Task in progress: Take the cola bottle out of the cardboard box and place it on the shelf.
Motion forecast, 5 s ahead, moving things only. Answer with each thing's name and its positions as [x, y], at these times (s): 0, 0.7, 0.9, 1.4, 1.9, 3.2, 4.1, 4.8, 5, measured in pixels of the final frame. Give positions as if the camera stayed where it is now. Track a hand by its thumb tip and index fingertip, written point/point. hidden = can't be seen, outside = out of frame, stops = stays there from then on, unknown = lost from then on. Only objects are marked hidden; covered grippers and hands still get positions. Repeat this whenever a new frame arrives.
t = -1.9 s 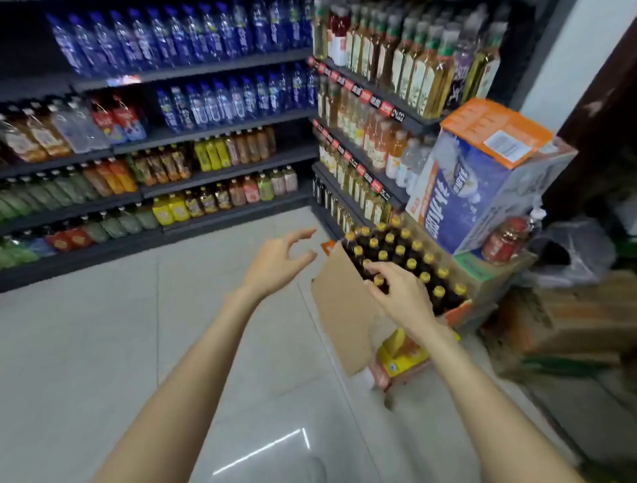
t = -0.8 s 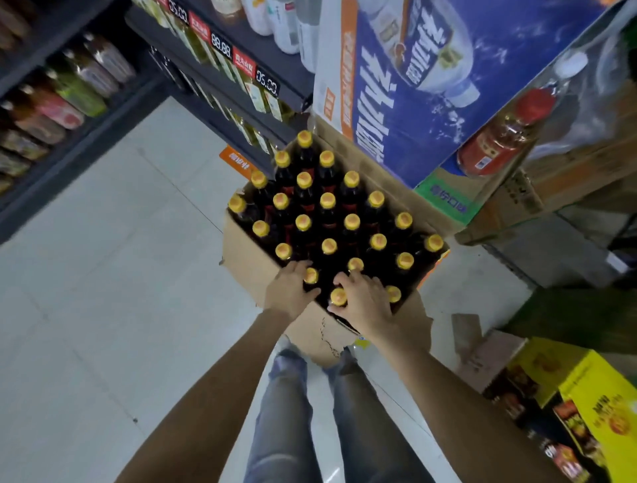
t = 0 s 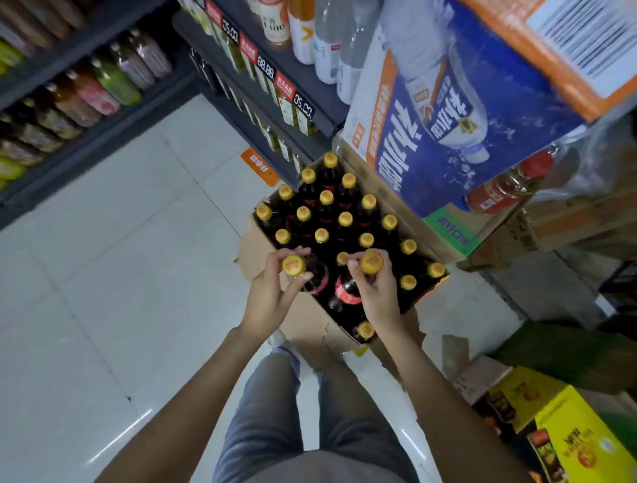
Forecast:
cola bottle with yellow cap: [309, 275] outside outside outside outside outside outside outside outside
cola bottle with yellow cap: [353, 283] outside outside outside outside outside outside outside outside
left hand: [309, 270]/[298, 257] outside outside outside unknown
right hand: [349, 260]/[354, 260] outside outside outside unknown

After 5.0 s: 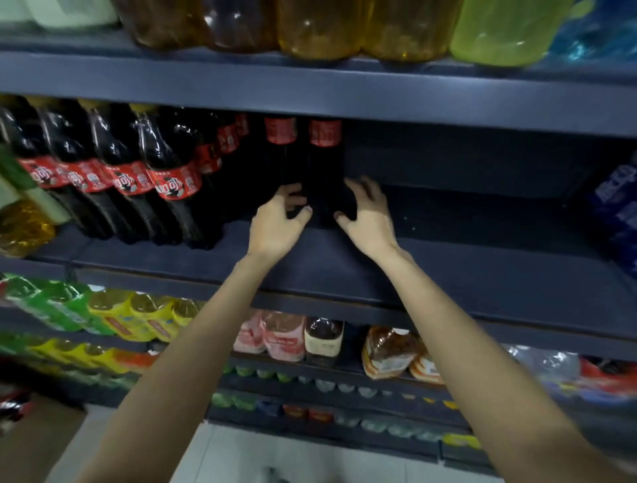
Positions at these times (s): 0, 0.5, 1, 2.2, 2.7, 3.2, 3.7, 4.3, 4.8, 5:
left hand: [310, 206]/[300, 187] [495, 408]/[517, 395] outside unknown
right hand: [337, 212]/[348, 176] [540, 445]/[538, 420] outside unknown

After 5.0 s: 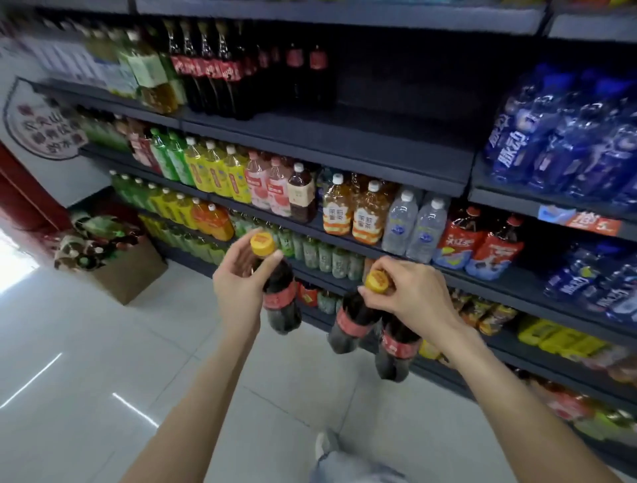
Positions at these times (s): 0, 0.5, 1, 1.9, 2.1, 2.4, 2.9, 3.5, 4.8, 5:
cola bottle with yellow cap: [278, 287] [241, 87] [277, 78] [297, 75] stops
cola bottle with yellow cap: [356, 315] [281, 112] [276, 70] [289, 82] [288, 83] [302, 89] [300, 85] [301, 86] [309, 87] [310, 88]
cola bottle with yellow cap: [398, 347] [291, 119] [280, 77] [296, 83] [295, 84] [297, 78] [322, 68] [325, 74] [327, 84] [329, 86]
left hand: [282, 255]/[265, 229] [242, 57]/[226, 44] [286, 45]/[271, 42] [304, 93]/[285, 63] [283, 72]/[287, 65] [315, 103]/[303, 67] [314, 92]/[301, 71] [315, 93]/[305, 71] [328, 101]/[305, 70] [321, 115]/[302, 82]
right hand: [357, 289]/[375, 280] [293, 79]/[311, 82] [284, 34]/[305, 36] [289, 47]/[311, 49] [288, 46]/[308, 48] [295, 42]/[320, 47] [358, 32]/[359, 47] [360, 82]/[350, 68] [328, 104]/[349, 90] [324, 121]/[349, 98]

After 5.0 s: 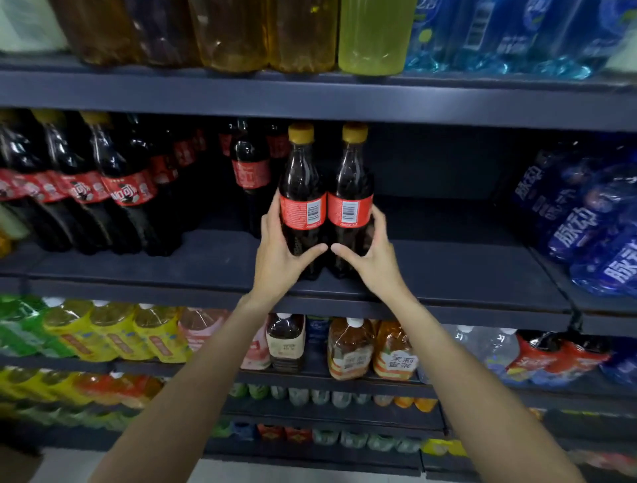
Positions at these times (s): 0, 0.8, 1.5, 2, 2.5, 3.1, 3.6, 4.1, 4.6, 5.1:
cola bottle with yellow cap: [252, 176] [252, 176] [255, 174] [262, 165] stops
cola bottle with yellow cap: [303, 204] [309, 162] [308, 167] stops
cola bottle with yellow cap: [350, 204] [337, 148] [337, 158] stops
left hand: [330, 244]/[279, 190] [324, 196]/[285, 162] [275, 210]/[234, 170] [282, 214]/[244, 184] outside/[636, 447] unknown
right hand: [331, 248]/[360, 204] [324, 184]/[346, 152] [303, 196]/[329, 154] [316, 218]/[328, 179] outside unknown

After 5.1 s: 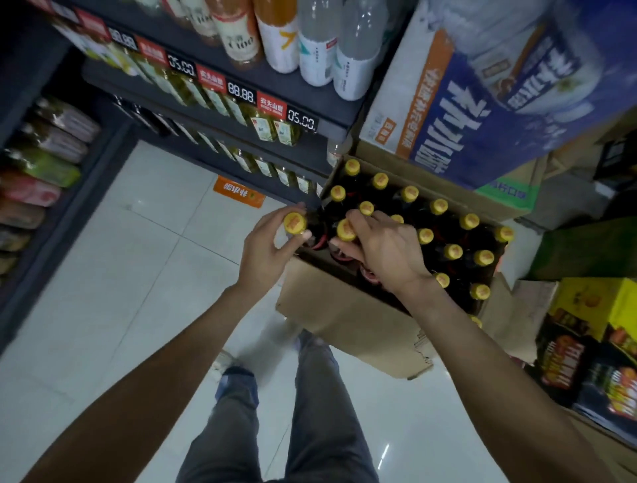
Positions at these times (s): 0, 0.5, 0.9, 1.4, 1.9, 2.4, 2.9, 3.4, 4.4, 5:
cola bottle with yellow cap: [307, 230] outside outside hidden hidden hidden hidden hidden hidden hidden
cola bottle with yellow cap: [343, 242] [12, 376] outside hidden hidden hidden hidden hidden hidden hidden
cola bottle with yellow cap: [370, 273] [110, 369] outside hidden hidden hidden hidden hidden hidden hidden
left hand: [309, 230]/[303, 208] outside outside unknown
right hand: [338, 233]/[355, 218] [28, 340]/[47, 298] outside unknown

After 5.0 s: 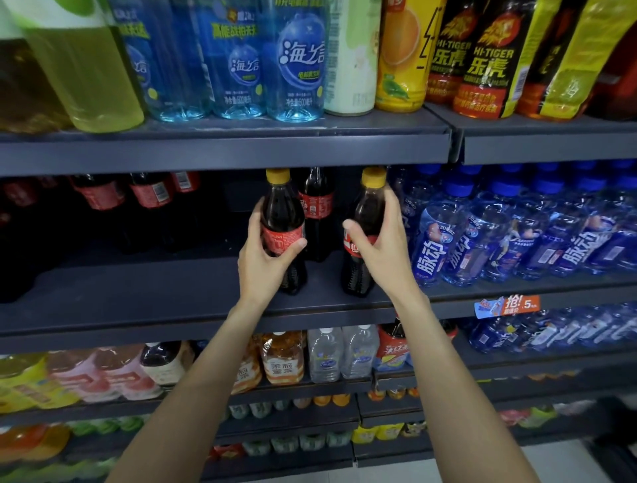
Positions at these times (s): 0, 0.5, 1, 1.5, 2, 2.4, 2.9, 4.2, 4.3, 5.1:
cola bottle with yellow cap: [284, 232] [285, 229] [280, 204] [272, 191] [283, 202] hidden hidden hidden hidden hidden
cola bottle with yellow cap: [363, 236] [365, 229] [352, 201] [350, 202] [358, 212] hidden hidden hidden hidden hidden
left hand: [308, 239]/[266, 199] [309, 266]/[261, 224] [297, 237]/[255, 204] [287, 226]/[253, 189] [349, 271]/[346, 247] outside outside unknown
right hand: [348, 220]/[380, 183] [341, 263]/[387, 222] [338, 231]/[371, 198] [341, 232]/[371, 203] [383, 286]/[389, 262] outside unknown

